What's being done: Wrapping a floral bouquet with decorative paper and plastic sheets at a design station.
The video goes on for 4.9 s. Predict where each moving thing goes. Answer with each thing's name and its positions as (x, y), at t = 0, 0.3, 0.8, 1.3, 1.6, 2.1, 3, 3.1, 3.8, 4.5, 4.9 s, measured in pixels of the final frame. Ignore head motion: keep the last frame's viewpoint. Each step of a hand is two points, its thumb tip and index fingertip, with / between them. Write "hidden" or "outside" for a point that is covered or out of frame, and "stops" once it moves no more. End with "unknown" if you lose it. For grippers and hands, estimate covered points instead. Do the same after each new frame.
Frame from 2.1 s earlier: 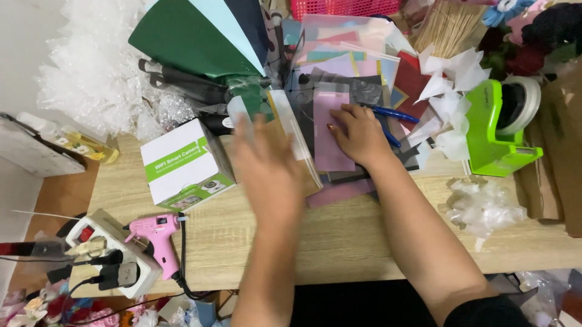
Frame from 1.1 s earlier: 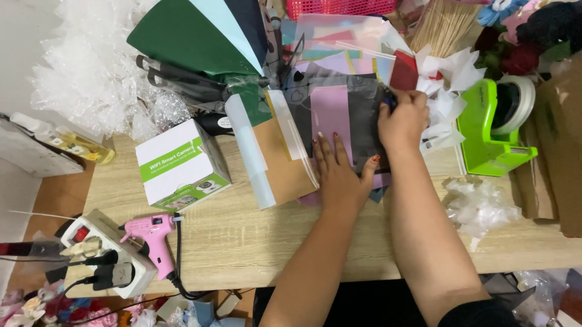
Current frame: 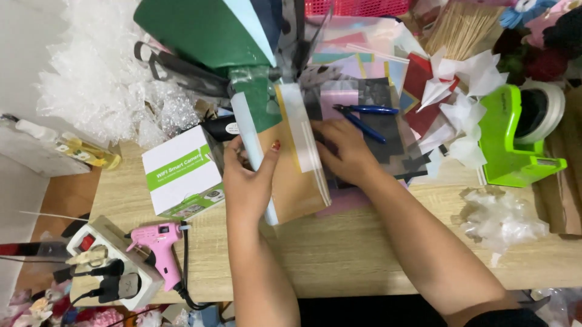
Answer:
paper-wrapped flower bouquet with cardboard base: (255, 80) (254, 65) (314, 88) (337, 112) (317, 117) (300, 132) (309, 140) (307, 141) (286, 134) (312, 137) (314, 128)
strip of clear tape: hidden hidden hidden (352, 118) (352, 118) (332, 146) (339, 134) (339, 134) (339, 184) (334, 144) (381, 112)
left hand: (279, 145)/(246, 136) (269, 143)/(260, 127) (298, 144)/(287, 120) (337, 184)/(304, 138) (330, 182)/(280, 135) (298, 146)/(270, 142) (329, 165)/(277, 147) (329, 167)/(278, 148) (285, 158)/(277, 140) (321, 154)/(303, 153) (305, 150)/(301, 147)
right hand: (312, 145)/(307, 124) (345, 125)/(328, 98) (342, 161)/(350, 89) (388, 107)/(399, 100) (381, 122)/(383, 125) (340, 188)/(352, 146) (340, 136)/(343, 136) (341, 135)/(344, 136) (363, 200)/(359, 166) (340, 137)/(349, 132) (405, 107)/(409, 107)

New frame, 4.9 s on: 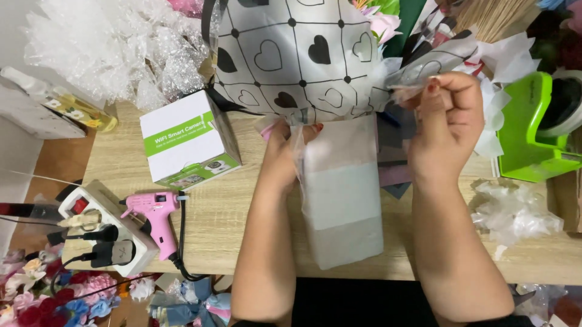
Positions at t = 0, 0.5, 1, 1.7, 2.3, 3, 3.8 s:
paper-wrapped flower bouquet with cardboard base: (327, 104) (309, 105) (271, 100) (276, 103) (276, 103) (276, 103) (278, 88)
strip of clear tape: (402, 91) (552, 41) (396, 85) (410, 177) (503, 216) hidden hidden
left hand: (316, 127)/(311, 125) (291, 129)/(278, 142) (276, 114)/(234, 116) (424, 194)/(432, 182) (515, 222)/(522, 219) (505, 240)/(492, 211) (273, 127)/(234, 104)
right hand: (434, 85)/(437, 86) (556, 81)/(548, 53) (398, 87)/(412, 71) (421, 174)/(420, 175) (518, 221)/(574, 208) (496, 203)/(502, 184) (305, 136)/(318, 119)

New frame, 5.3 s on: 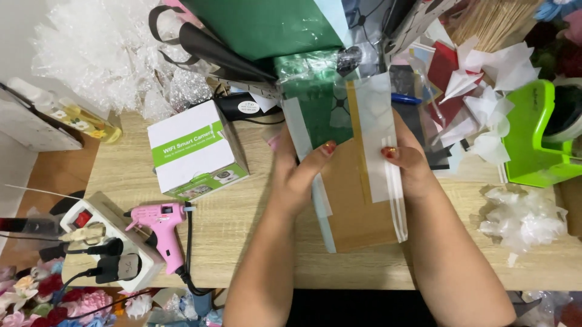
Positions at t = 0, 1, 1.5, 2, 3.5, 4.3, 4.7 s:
paper-wrapped flower bouquet with cardboard base: (327, 74) (265, 64) (257, 62) (243, 63) (312, 68) (360, 81) (359, 79)
left hand: (334, 144)/(318, 106) (290, 126)/(275, 106) (284, 124)/(269, 101) (279, 125)/(258, 104) (336, 135)/(285, 103) (336, 137)/(330, 107) (328, 130)/(319, 111)
right hand: (373, 152)/(369, 107) (356, 172)/(351, 96) (353, 156)/(344, 98) (339, 149)/(341, 97) (356, 138)/(343, 135) (359, 135)/(380, 107) (361, 125)/(369, 111)

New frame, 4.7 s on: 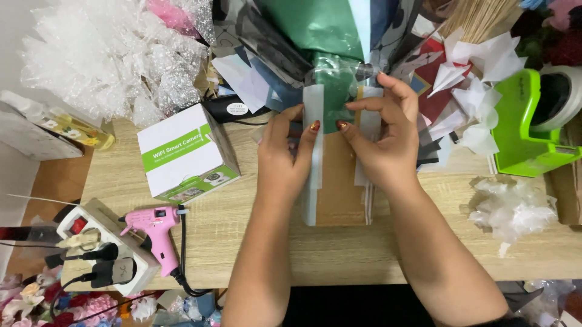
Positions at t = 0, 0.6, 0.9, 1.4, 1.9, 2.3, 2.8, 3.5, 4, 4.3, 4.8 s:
paper-wrapped flower bouquet with cardboard base: (341, 74) (335, 90) (334, 90) (331, 92) (332, 90) (335, 91) (335, 90) (335, 88) stops
left hand: (312, 127)/(303, 109) (329, 163)/(312, 140) (323, 166)/(310, 166) (319, 165)/(309, 169) (318, 163)/(308, 168) (320, 167)/(312, 167) (320, 150)/(306, 158) (293, 147)/(294, 153) (304, 172)/(313, 152) (308, 173)/(312, 167) (311, 169)/(313, 166)
right hand: (345, 121)/(351, 106) (354, 129)/(346, 111) (353, 131)/(343, 115) (338, 143)/(333, 119) (326, 159)/(328, 119) (325, 149)/(330, 116) (324, 143)/(331, 116) (330, 146)/(333, 119) (321, 167)/(327, 151) stops

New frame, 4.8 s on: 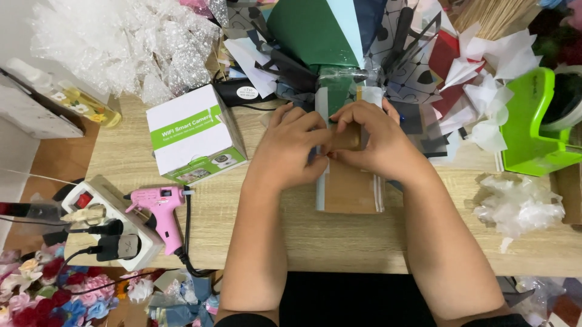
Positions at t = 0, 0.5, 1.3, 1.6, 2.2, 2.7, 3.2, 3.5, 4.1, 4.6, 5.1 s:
left hand: (321, 156)/(323, 153) (321, 150)/(326, 151) (311, 139)/(314, 142) (314, 138)/(316, 141) (314, 141)/(315, 142) (318, 164)/(322, 157) (322, 164)/(323, 155) (322, 162)/(321, 158) (312, 144)/(319, 151) (309, 147)/(317, 147) (297, 149)/(312, 153)
right hand: (332, 157)/(341, 136) (332, 155)/(340, 134) (329, 153)/(337, 132) (330, 152)/(336, 128) (330, 152)/(334, 126) (337, 142)/(336, 126) (335, 144)/(335, 128) (334, 143)/(333, 127) (337, 154)/(333, 109) (329, 159)/(336, 103) (328, 176)/(334, 108)

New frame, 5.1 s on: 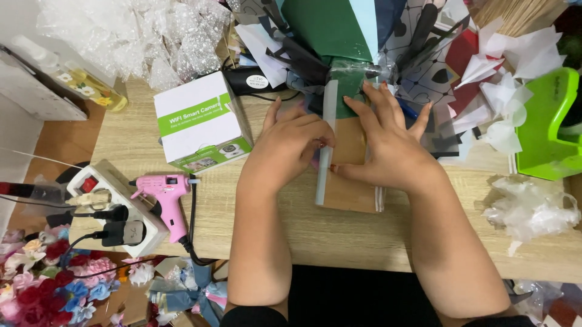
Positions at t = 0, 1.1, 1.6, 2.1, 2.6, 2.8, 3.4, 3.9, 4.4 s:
left hand: (307, 143)/(323, 148) (340, 196)/(312, 172) (341, 196)/(314, 173) (345, 200)/(316, 172) (346, 199)/(316, 173) (345, 199)/(316, 174) (330, 191)/(319, 177) (327, 196)/(317, 184) (321, 190)/(315, 181)
right hand: (337, 172)/(347, 102) (335, 169)/(324, 168) (328, 175)/(319, 170) (336, 171)/(325, 176) (326, 173)/(325, 170) (327, 170)/(327, 174) (328, 170)/(325, 171) (329, 188)/(328, 185) (328, 189)/(327, 185)

